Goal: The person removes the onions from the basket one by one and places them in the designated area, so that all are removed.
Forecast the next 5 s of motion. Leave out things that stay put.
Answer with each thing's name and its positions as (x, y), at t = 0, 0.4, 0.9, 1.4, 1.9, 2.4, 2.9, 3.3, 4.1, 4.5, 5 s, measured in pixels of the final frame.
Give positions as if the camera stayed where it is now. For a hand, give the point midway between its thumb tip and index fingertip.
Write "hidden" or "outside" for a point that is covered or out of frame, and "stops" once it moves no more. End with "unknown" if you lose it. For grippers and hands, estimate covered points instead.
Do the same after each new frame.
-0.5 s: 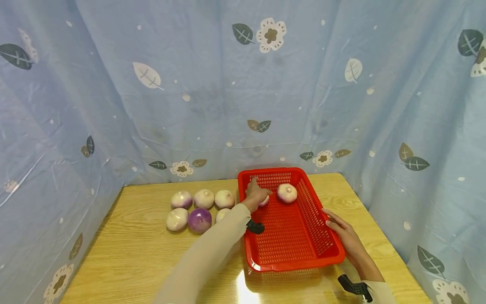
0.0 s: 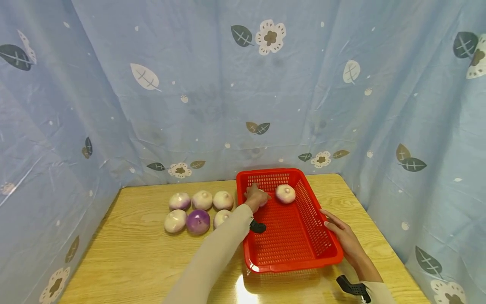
white and purple onion: (261, 199) (262, 199) (267, 197) (266, 190) (264, 187) (264, 187) (253, 198) (241, 207) (222, 225) (224, 239) (224, 244)
left hand: (266, 192) (266, 196) (271, 195) (271, 188) (268, 184) (268, 184) (257, 196) (245, 204) (224, 224) (226, 238) (228, 242)

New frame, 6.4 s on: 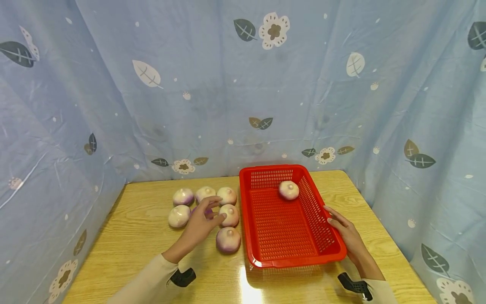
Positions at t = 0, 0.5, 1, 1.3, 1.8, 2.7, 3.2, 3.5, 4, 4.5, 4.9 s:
left hand: (224, 208) (241, 189) (261, 176) (272, 175) (279, 179) (288, 182) (292, 188) (294, 192) (296, 191) (298, 186) (292, 181)

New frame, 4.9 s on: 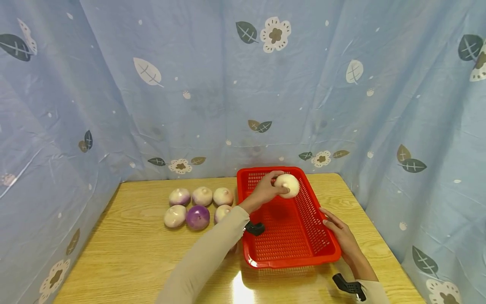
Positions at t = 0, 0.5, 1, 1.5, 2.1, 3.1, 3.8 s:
white and purple onion: (287, 186) (280, 187) (263, 189) (249, 203) (224, 215) (198, 241) (200, 240)
left hand: (290, 182) (282, 185) (264, 186) (248, 199) (221, 213) (196, 237) (195, 238)

